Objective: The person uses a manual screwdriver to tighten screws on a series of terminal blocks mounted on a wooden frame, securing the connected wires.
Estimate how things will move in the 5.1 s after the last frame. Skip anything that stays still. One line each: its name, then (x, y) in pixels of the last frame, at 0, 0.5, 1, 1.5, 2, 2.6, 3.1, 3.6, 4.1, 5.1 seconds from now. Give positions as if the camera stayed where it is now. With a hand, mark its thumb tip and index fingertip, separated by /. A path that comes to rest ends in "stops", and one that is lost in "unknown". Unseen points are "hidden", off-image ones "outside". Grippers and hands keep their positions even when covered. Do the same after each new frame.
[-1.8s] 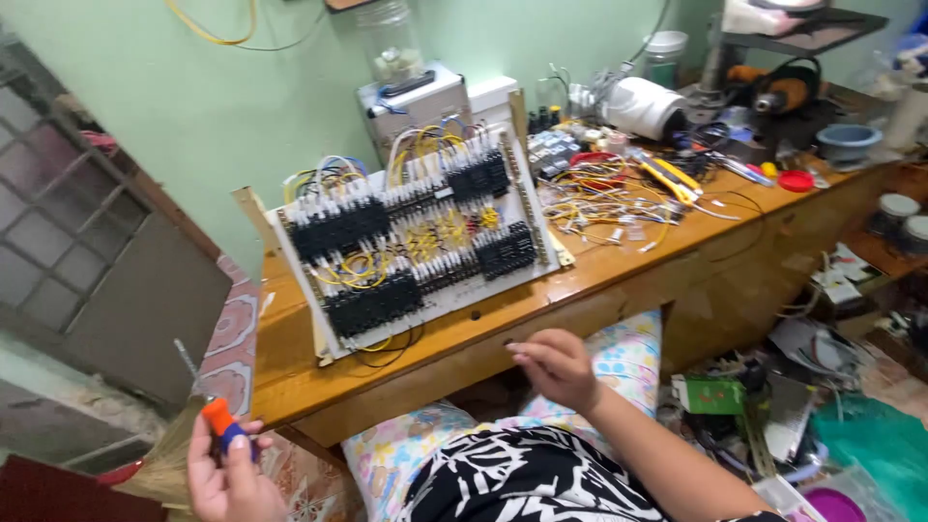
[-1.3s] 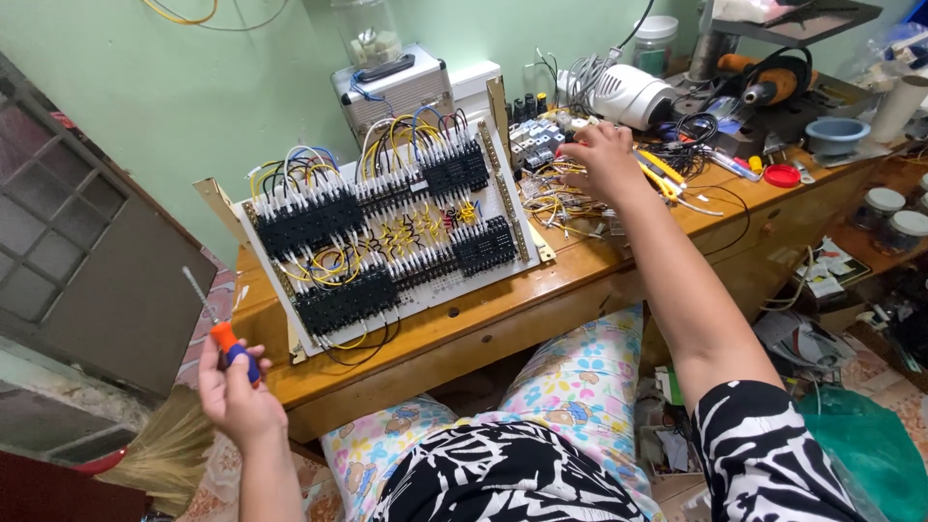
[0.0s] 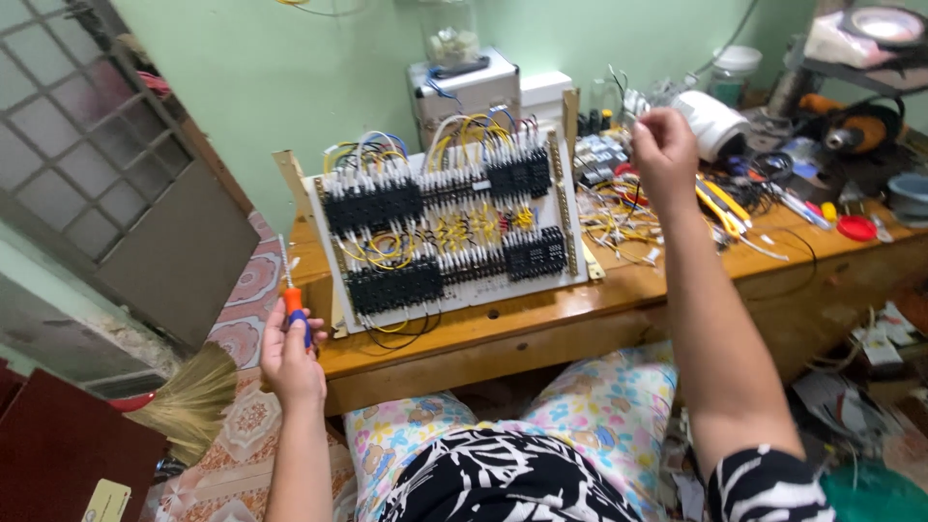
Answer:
orange and blue screwdriver: (293, 300) (275, 316) (328, 341) (336, 342) (350, 334) (337, 344) (299, 371) (300, 377) (298, 380) (298, 385)
black wire with white ends: (637, 186) (397, 303) (388, 330) (388, 327) (389, 326) (393, 323) (454, 338) (452, 343) (416, 383) (407, 382)
left hand: (300, 323)/(283, 301) (277, 341)/(257, 339) (324, 355)/(298, 343) (355, 349)/(362, 318) (353, 340)/(338, 319) (325, 351)/(307, 337) (261, 382)/(256, 374) (256, 388)/(256, 380) (253, 392)/(254, 384) (252, 396)/(255, 388)
right hand: (634, 127)/(634, 120) (399, 297)/(397, 295) (386, 324)/(392, 330) (390, 327)/(397, 331) (390, 324)/(398, 329) (390, 323)/(399, 327) (384, 321)/(392, 334) (382, 319)/(391, 330) (379, 324)/(379, 318) (383, 323)/(389, 326)

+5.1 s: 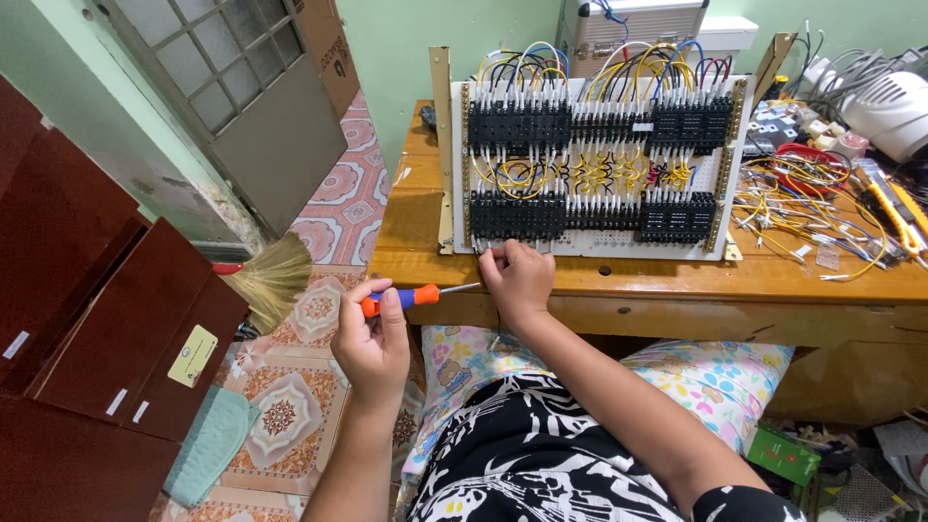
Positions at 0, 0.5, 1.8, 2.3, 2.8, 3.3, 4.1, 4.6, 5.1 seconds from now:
orange and blue screwdriver: (423, 294) (424, 293) (458, 266) (476, 257) (479, 258) stops
left hand: (382, 293)/(383, 287) (386, 297)/(383, 286) (453, 281)/(438, 268) (486, 274)/(473, 253) (485, 273)/(476, 220) (491, 260)/(469, 223) (479, 264)/(474, 236) (482, 268)/(478, 246) (484, 269)/(472, 250)

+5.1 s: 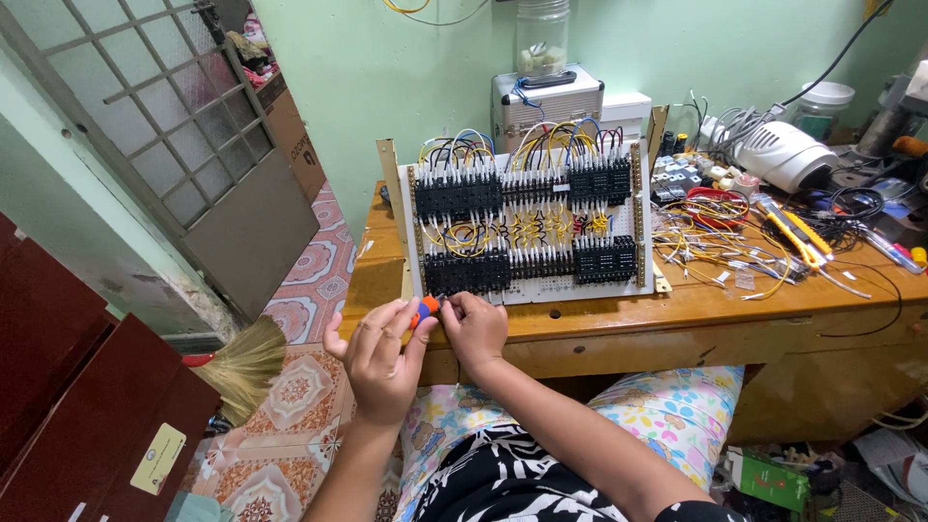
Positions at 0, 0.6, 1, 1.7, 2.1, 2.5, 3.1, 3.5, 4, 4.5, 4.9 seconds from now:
black wire with white ends: (460, 368) (459, 368) (459, 367) (459, 368) (460, 368) (460, 368) (447, 316) (457, 326) (469, 334) (482, 333) (482, 331)
right hand: (445, 306)/(447, 307) (445, 305)/(448, 307) (446, 305)/(448, 307) (446, 305)/(448, 306) (446, 305)/(449, 306) (446, 306)/(449, 306) (455, 315)/(458, 318) (465, 336)/(472, 337) (484, 354)/(489, 356) (510, 353)/(510, 350) (517, 349)/(513, 347)

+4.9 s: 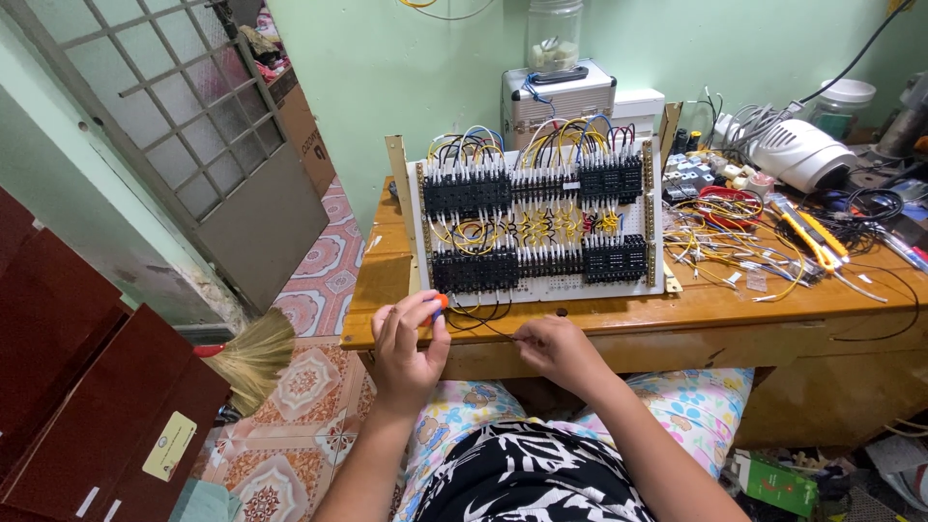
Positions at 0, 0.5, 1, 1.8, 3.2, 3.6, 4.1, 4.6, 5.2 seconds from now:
orange and blue screwdriver: (439, 303) (447, 316) (442, 336) (452, 349) (490, 347) (491, 345) (461, 352) (466, 335) (495, 312)
black wire with white ends: (487, 326) (492, 329) (493, 324) (491, 319) (482, 320) (480, 320) (485, 320) (483, 324) (472, 308)
left hand: (442, 317)/(439, 303) (452, 332)/(432, 329) (442, 350)/(424, 351) (455, 366)/(439, 367) (495, 370)/(483, 377) (494, 374)/(478, 373) (467, 380)/(449, 378) (471, 359)/(457, 363) (502, 330)/(492, 325)
right hand: (521, 345)/(518, 343) (525, 344)/(525, 341) (526, 344)/(530, 339) (521, 315)/(521, 312) (518, 297)/(519, 286) (521, 294)/(521, 284) (515, 296)/(527, 287) (507, 302)/(511, 293) (509, 303)/(511, 298)

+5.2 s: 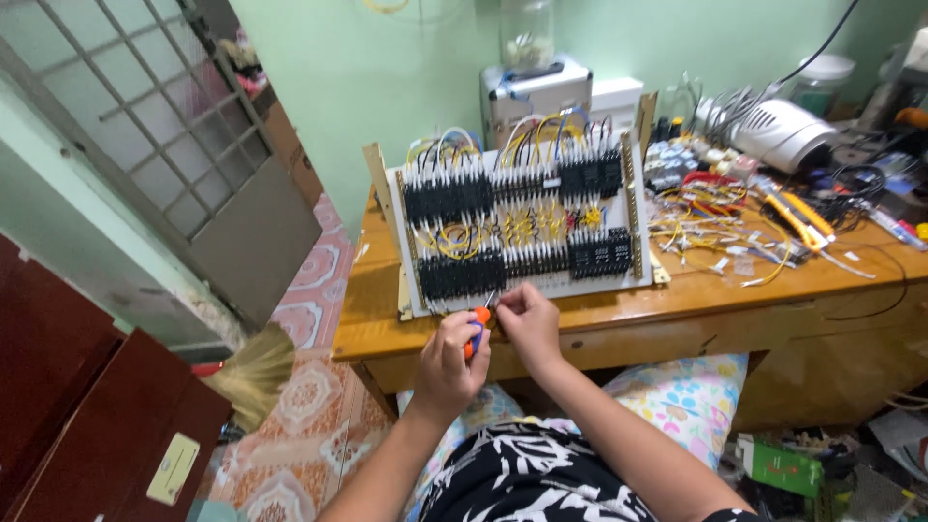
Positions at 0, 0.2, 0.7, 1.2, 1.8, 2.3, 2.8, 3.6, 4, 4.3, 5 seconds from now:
orange and blue screwdriver: (480, 318) (489, 305) (495, 313) (489, 309) (492, 314) (488, 312) (489, 310) (496, 313) (493, 313) (493, 312) (495, 305)
black wire with white ends: (461, 313) hidden hidden hidden hidden (444, 327) (446, 319) (448, 321) (443, 322) hidden hidden
left hand: (489, 335)/(477, 331) (509, 322)/(495, 312) (505, 326)/(491, 306) (501, 324)/(481, 292) (503, 328)/(484, 296) (504, 329)/(469, 282) (500, 331)/(481, 285) (512, 332)/(496, 298) (506, 330)/(491, 300) (501, 339)/(487, 303) (507, 313)/(486, 293)

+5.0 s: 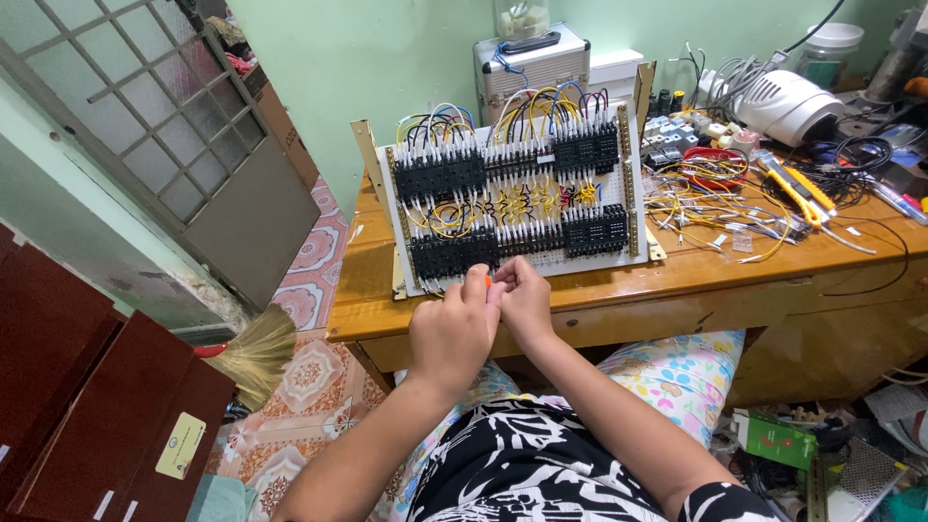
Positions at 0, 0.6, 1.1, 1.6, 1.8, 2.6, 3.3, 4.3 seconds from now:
orange and blue screwdriver: (489, 284) (455, 301) (440, 314) (447, 312) (448, 312) (463, 291) (476, 289) (481, 287)
left hand: (501, 292)/(480, 272) (460, 297)/(447, 278) (433, 316)/(420, 297) (438, 315)/(428, 295) (439, 315)/(428, 297) (467, 313)/(454, 291) (485, 318)/(474, 288) (499, 316)/(487, 293)

